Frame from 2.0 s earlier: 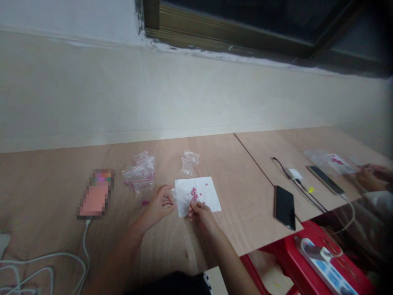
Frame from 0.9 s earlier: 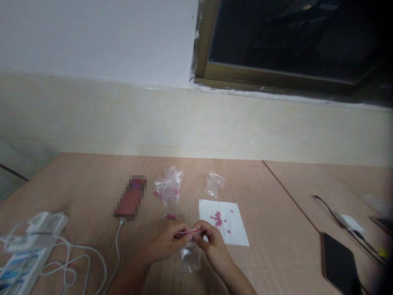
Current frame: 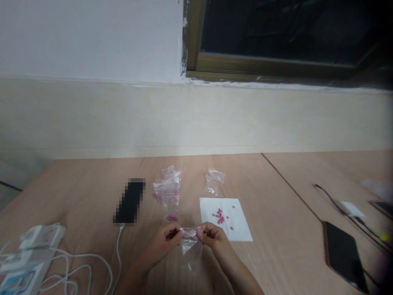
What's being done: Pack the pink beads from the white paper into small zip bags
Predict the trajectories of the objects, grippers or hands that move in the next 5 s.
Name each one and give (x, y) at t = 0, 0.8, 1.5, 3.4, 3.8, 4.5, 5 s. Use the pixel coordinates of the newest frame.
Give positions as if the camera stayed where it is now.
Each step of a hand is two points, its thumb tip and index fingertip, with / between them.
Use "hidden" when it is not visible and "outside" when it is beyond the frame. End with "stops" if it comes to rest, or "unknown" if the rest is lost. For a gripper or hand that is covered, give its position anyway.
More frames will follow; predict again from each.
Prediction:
small clear zip bag: (190, 246) (212, 182) stops
small clear zip bag: (171, 211) (171, 211) (170, 223) (187, 227) (178, 227) (184, 224) (190, 228)
left hand: (186, 232)/(182, 240) (171, 199)/(177, 196) (167, 219)/(170, 210) (182, 244)/(178, 249) unknown
right hand: (197, 230)/(199, 236) (218, 173)/(220, 172) (182, 229)/(183, 231) (185, 245)/(180, 243) (186, 233)/(178, 227) (188, 233)/(183, 229) (196, 228)/(193, 228)

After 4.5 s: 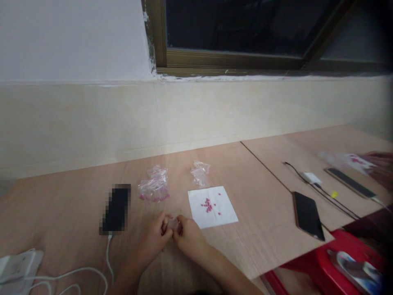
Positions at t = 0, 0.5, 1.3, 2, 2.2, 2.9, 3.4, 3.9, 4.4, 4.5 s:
small clear zip bag: (174, 222) (180, 224) (193, 212) (198, 208) (198, 208) (199, 204) (195, 200) (192, 201) (189, 217) (188, 222)
left hand: (170, 228)/(172, 222) (182, 236)/(181, 212) (190, 217)/(187, 203) (192, 208)/(188, 211) (191, 206)/(186, 213) (193, 202)/(189, 209) (189, 201)/(185, 209) (185, 205)/(181, 214) (181, 211)/(181, 211) (186, 213)/(185, 218)
right hand: (178, 230)/(173, 227) (185, 223)/(181, 223) (202, 214)/(203, 218) (205, 212)/(205, 215) (206, 212)/(206, 215) (206, 211)/(207, 214) (204, 210)/(205, 212) (202, 203)/(204, 206) (200, 215)/(195, 203) (194, 217)/(191, 209)

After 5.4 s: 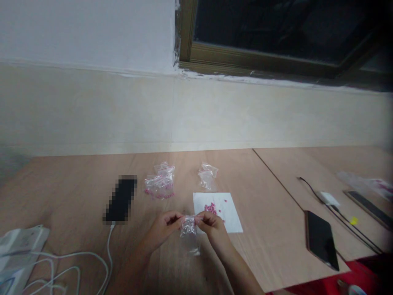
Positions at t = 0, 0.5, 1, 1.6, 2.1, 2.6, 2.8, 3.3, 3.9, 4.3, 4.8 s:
small clear zip bag: (190, 234) (207, 177) (193, 175) stops
small clear zip bag: hidden (159, 188) (158, 185) (158, 187) (172, 206) (181, 214) (182, 216) (184, 219) (184, 216) (184, 213) (192, 213)
left hand: (184, 219)/(184, 227) (151, 184)/(151, 176) (151, 186)/(150, 182) (153, 188)/(151, 187) (166, 203)/(168, 201) (183, 227)/(182, 232) (186, 235)/(184, 236) (188, 243)/(179, 247) (178, 228)/(180, 221) (178, 226)/(188, 219) (189, 227)/(191, 211)
right hand: (194, 220)/(195, 224) (215, 177)/(216, 176) (202, 184)/(198, 178) (213, 181)/(209, 179) (214, 204)/(211, 201) (183, 216)/(184, 225) (181, 225)/(185, 232) (184, 240)/(188, 246) (186, 232)/(189, 238) (191, 229)/(189, 232) (204, 213)/(206, 220)

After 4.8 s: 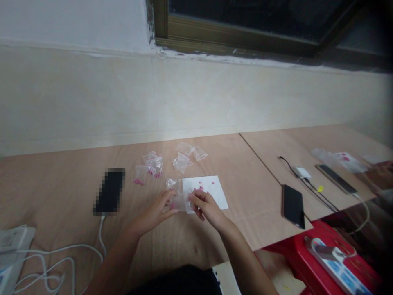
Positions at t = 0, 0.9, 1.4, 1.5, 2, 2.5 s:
small clear zip bag: (179, 197) (186, 192) (191, 191) stops
left hand: (177, 211)/(179, 196) (179, 200)/(182, 184) (185, 193)/(186, 181) (187, 192)/(187, 180) (188, 191)/(190, 179) (180, 196)/(178, 184)
right hand: (189, 196)/(192, 202) (195, 198)/(194, 201) (196, 198)/(196, 199) (196, 198)/(196, 199) (197, 199)/(197, 199) (198, 197)/(199, 198)

